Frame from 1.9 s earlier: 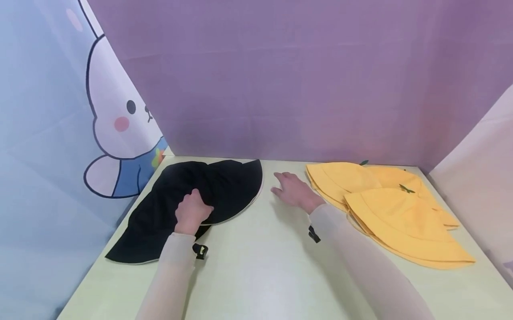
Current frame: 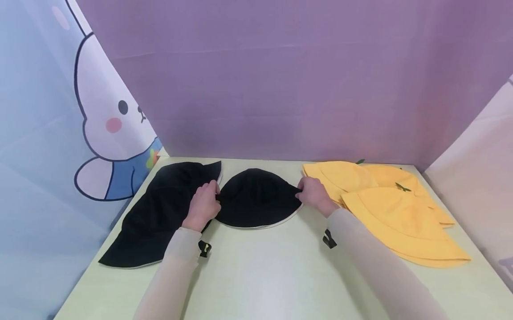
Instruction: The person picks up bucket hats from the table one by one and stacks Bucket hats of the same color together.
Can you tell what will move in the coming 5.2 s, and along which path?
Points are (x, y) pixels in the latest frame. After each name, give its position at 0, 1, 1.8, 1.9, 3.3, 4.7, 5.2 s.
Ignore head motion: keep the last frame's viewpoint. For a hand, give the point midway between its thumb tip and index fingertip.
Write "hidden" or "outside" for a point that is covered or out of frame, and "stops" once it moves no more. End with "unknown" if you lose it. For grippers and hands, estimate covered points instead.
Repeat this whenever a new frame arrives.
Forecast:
black bucket hat: (257, 198) (282, 214) (287, 221) stops
black bucket hat: (152, 228) (152, 228) (152, 228) (152, 228) (157, 225) (182, 221) (194, 221)
left hand: (215, 198) (239, 211) (244, 220) (244, 220) (214, 196) (233, 201) (251, 215)
right hand: (297, 194) (329, 218) (333, 226) (331, 227) (328, 226) stops

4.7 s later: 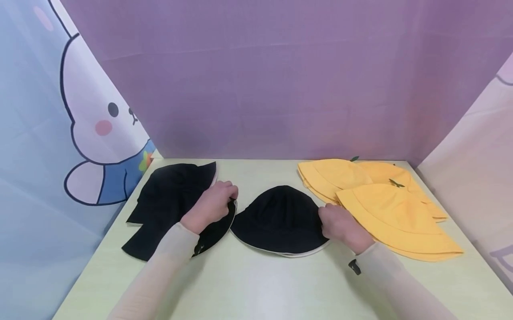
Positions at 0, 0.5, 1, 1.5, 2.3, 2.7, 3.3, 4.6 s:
black bucket hat: (176, 224) (189, 224) (192, 224) (200, 228) (198, 228) (196, 228) (196, 228) (225, 217)
left hand: (228, 202) (246, 216) (242, 218) (199, 207) (155, 220) (150, 227) unknown
right hand: (324, 224) (322, 225) (321, 224) (290, 218) (249, 217) (246, 220) (246, 220) (278, 210)

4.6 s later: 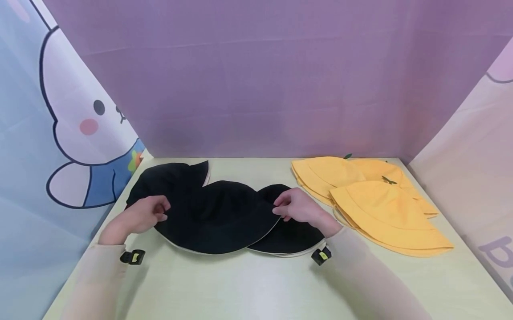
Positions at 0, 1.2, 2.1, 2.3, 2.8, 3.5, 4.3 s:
black bucket hat: (219, 218) (253, 214) (277, 215) stops
left hand: (163, 215) (198, 209) (225, 211) (226, 213) (228, 216) stops
right hand: (272, 210) (307, 204) (332, 209) (331, 212) (329, 218) (328, 218) (323, 222)

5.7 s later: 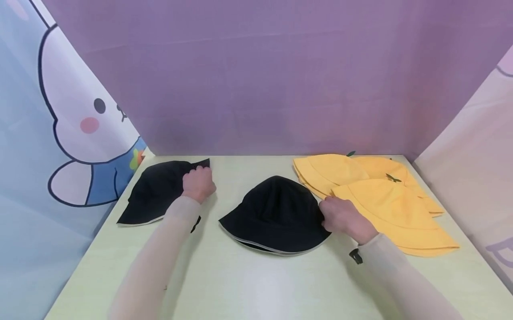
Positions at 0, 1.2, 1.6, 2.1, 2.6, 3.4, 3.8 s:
black bucket hat: (163, 189) (174, 186) (189, 183) (196, 182) (202, 185) stops
left hand: (206, 179) (208, 189) (218, 196) (221, 201) (194, 199) (157, 195) (158, 195)
right hand: (325, 221) (325, 220) (324, 221) (322, 226) (322, 217) (286, 191) (267, 181)

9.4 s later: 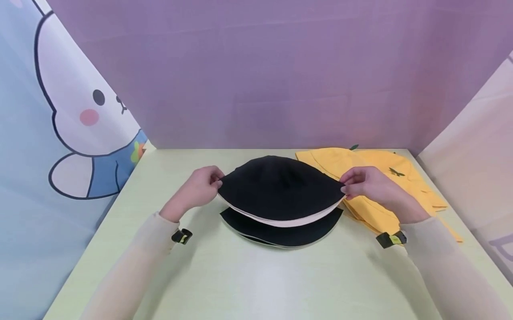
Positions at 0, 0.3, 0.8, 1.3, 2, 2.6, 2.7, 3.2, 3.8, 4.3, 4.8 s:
black bucket hat: (280, 189) (280, 197) (280, 206) (281, 208) (280, 207) (280, 206) (281, 206) (281, 207) (280, 207) (270, 204) (246, 194)
left hand: (220, 181) (221, 189) (222, 201) (224, 206) (225, 209) (258, 211) (259, 214) (269, 218) (284, 227) (273, 223) (253, 212)
right hand: (341, 187) (344, 195) (341, 205) (338, 208) (333, 211) (310, 219) (310, 220) (308, 222) (318, 203) (340, 181) (346, 181)

